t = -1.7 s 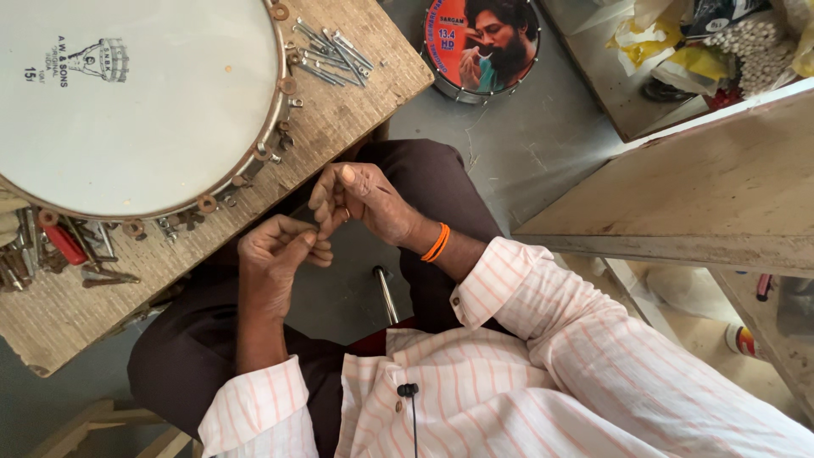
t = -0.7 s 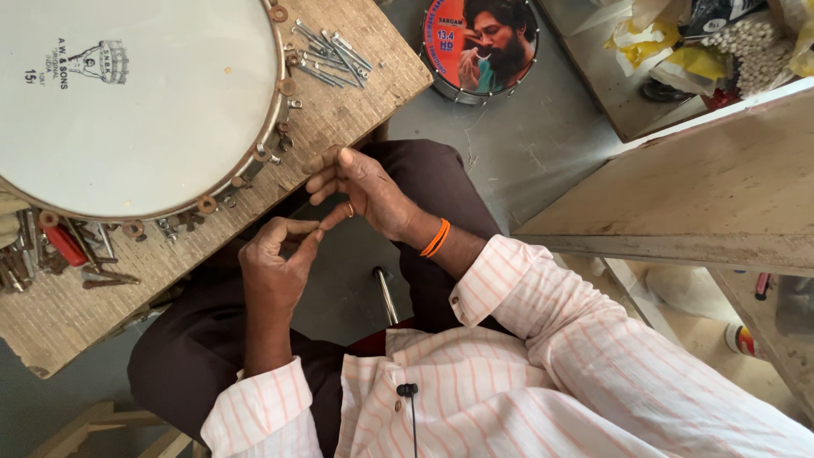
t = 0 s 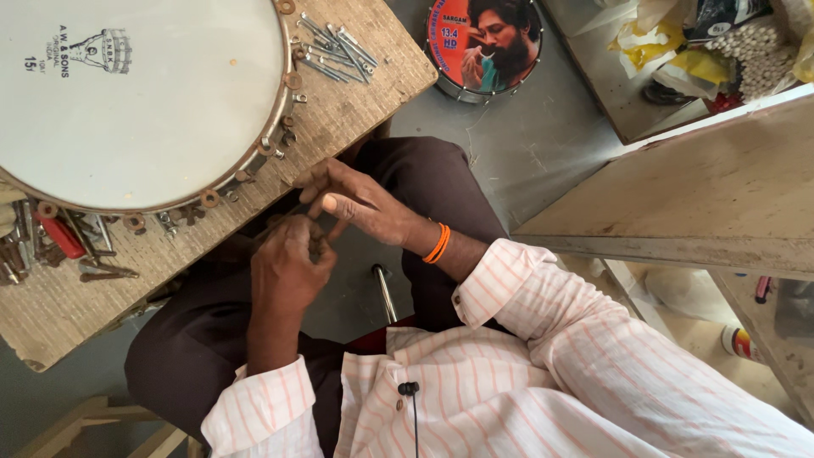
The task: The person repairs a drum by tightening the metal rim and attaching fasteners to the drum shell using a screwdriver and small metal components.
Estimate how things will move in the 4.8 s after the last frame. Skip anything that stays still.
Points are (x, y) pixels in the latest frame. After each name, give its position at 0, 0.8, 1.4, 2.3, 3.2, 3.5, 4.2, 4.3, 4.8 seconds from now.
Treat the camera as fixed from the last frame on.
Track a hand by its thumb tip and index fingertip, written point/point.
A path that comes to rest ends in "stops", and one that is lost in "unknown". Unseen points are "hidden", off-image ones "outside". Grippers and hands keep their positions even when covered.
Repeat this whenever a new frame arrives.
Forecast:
metal drum with white head: (136, 83) (136, 83) (136, 83) (136, 83) (136, 83) (136, 83) (187, 132) (188, 126) (161, 87)
left hand: (323, 244)/(313, 240) (299, 326)/(317, 305) (284, 324)/(298, 332) (282, 353)/(282, 340) (289, 356)/(283, 359) (288, 345)/(276, 343) (95, 197)/(104, 193) (95, 193)/(109, 188) (85, 185)/(113, 166)
right hand: (325, 200)/(300, 179) (391, 437)/(390, 373) (343, 450)/(358, 383) outside/(357, 395) (345, 451)/(355, 382) (338, 404)/(345, 363) (342, 48)/(323, 51) (343, 44)/(317, 49) (307, 15)/outside

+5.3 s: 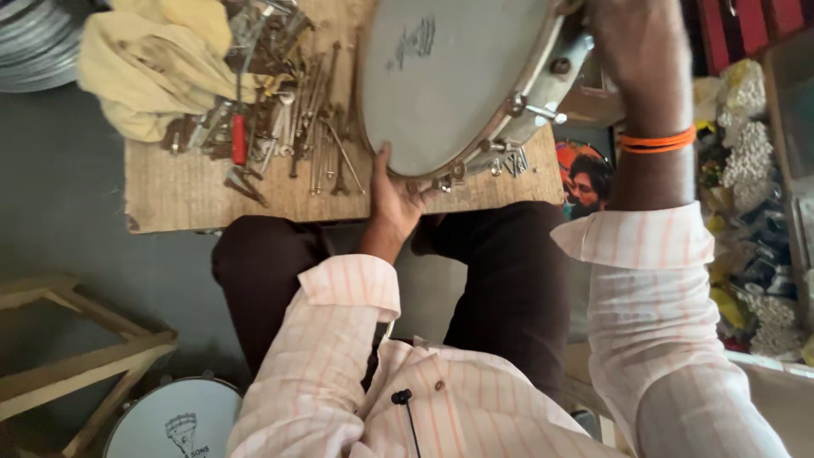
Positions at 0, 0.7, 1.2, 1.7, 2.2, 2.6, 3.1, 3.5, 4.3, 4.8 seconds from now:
metal drum with white head: (468, 79) (429, 73) (431, 61) (413, 63) (382, 42) (350, 50) (327, 66) (343, 51) (347, 33) (331, 30)
silver hook bolt: hidden hidden hidden hidden hidden hidden hidden hidden (481, 96) (300, 114)
left hand: (383, 146)/(420, 144) (338, 174)/(337, 169) (401, 181)/(395, 173) (400, 141)/(330, 77) (348, 117)/(293, 49) (314, 105)/(256, 53) (292, 96)/(229, 71) (319, 106)/(255, 84) (350, 133)/(275, 99) (334, 146)/(272, 93)
right hand: (612, 10)/(604, 7) (458, 19)/outside (451, 34)/outside (391, 67)/outside (506, 315)/(505, 259) (493, 309)/(491, 272) (575, 194)/(585, 164) (485, 154)/(488, 153) (489, 107)/(488, 108) (329, 101)/(319, 88)

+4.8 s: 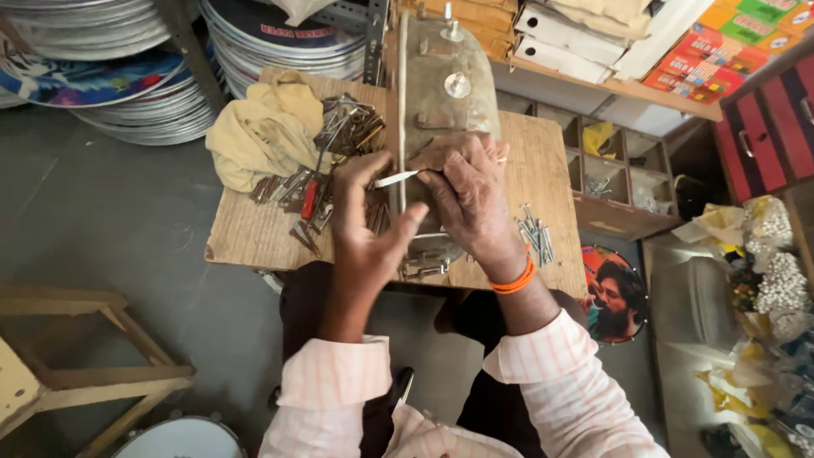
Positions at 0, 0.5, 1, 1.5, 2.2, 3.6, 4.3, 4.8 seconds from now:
metal drum with white head: (443, 127) (460, 137) (455, 136) (453, 141) (456, 142) (459, 130) (447, 127) (451, 135)
silver hook bolt: (397, 178) (373, 167) (403, 169) (429, 169) (442, 170) (447, 172) (441, 170) (439, 167)
left hand: (416, 205)/(379, 160) (343, 176)/(343, 160) (373, 181)/(371, 164) (394, 172)/(394, 157) (403, 171)/(404, 157) (431, 210)/(399, 165) (412, 200)/(393, 163) (455, 197)/(390, 140)
right hand: (420, 172)/(417, 162) (435, 190)/(467, 126) (425, 197)/(454, 126) (429, 197)/(460, 128) (432, 198)/(467, 129) (520, 77)/(475, 65) (478, 89)/(463, 69) (478, 100)/(465, 72)

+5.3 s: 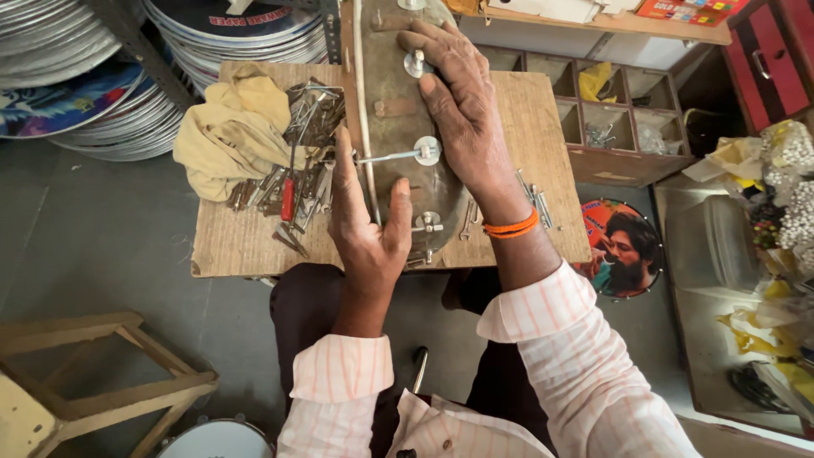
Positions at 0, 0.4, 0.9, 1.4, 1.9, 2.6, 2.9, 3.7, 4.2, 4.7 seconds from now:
silver hook bolt: (392, 156) (381, 158) (375, 156) (355, 156) (378, 152) (389, 152) stops
left hand: (399, 184)/(339, 136) (386, 182)/(317, 141) (394, 180)/(321, 140) (370, 179)/(294, 147) (391, 174)/(324, 144) (398, 177)/(331, 137) stops
right hand: (419, 79)/(405, 35) (540, 124)/(537, 112) (528, 194)/(527, 190) (569, 222)/(569, 216) (563, 187)/(562, 187) (438, 147)/(439, 129) (434, 150)/(435, 132) (434, 161)/(429, 132) (433, 156)/(437, 136) (433, 161)/(435, 136)

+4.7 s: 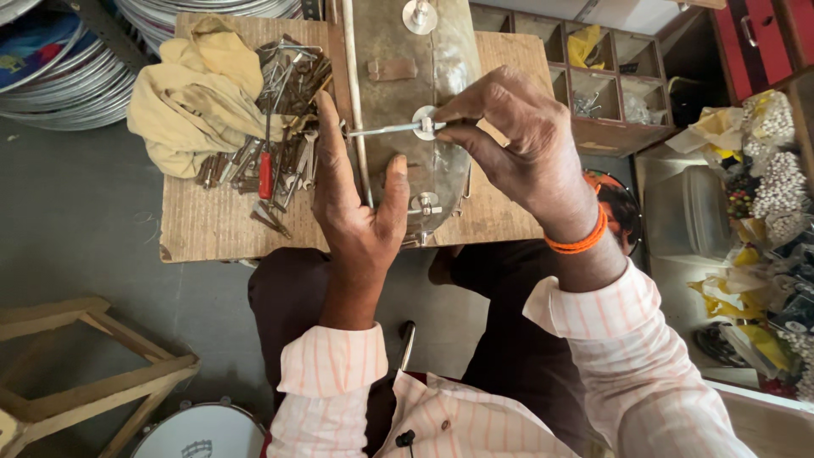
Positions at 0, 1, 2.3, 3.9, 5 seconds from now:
metal drum with white head: (407, 104) (404, 86) (403, 86) hidden (409, 109)
silver hook bolt: (392, 129) (389, 130) (385, 128) hidden (384, 101)
right hand: (438, 136)/(442, 107) (438, 142)/(451, 91) (435, 135)/(438, 101) (345, 159)/(332, 133) (428, 197)/(434, 177)

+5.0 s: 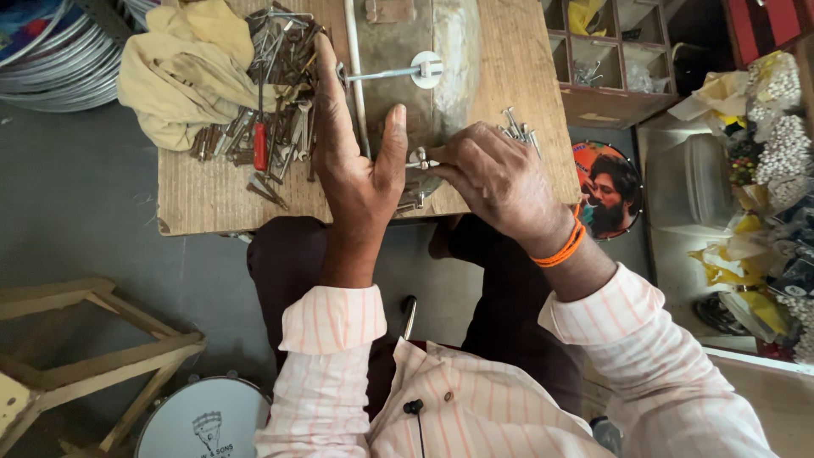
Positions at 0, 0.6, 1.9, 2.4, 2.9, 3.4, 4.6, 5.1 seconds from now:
metal drum with white head: (410, 83) (414, 85) (411, 83) (411, 86) (425, 80) (408, 66) (399, 64) (384, 118)
silver hook bolt: (384, 74) (390, 78) (388, 76) (389, 100) (409, 184) (410, 176) (407, 179) (400, 183)
silver hook bolt: hidden hidden hidden hidden hidden hidden (506, 119) (327, 12)
left hand: (395, 110)/(319, 61) (400, 113)/(324, 64) (400, 111)/(322, 63) (399, 134)/(331, 84) (411, 199)/(360, 151) (396, 172)/(323, 119) (393, 125)/(318, 68) (387, 126)/(317, 85)
right hand: (432, 175)/(437, 154) (440, 181)/(448, 153) (446, 177)/(439, 156) (457, 175)/(472, 121) (443, 197)/(512, 58) (428, 188)/(483, 64) (510, 134)/(511, 135) (369, 74)/(374, 45)

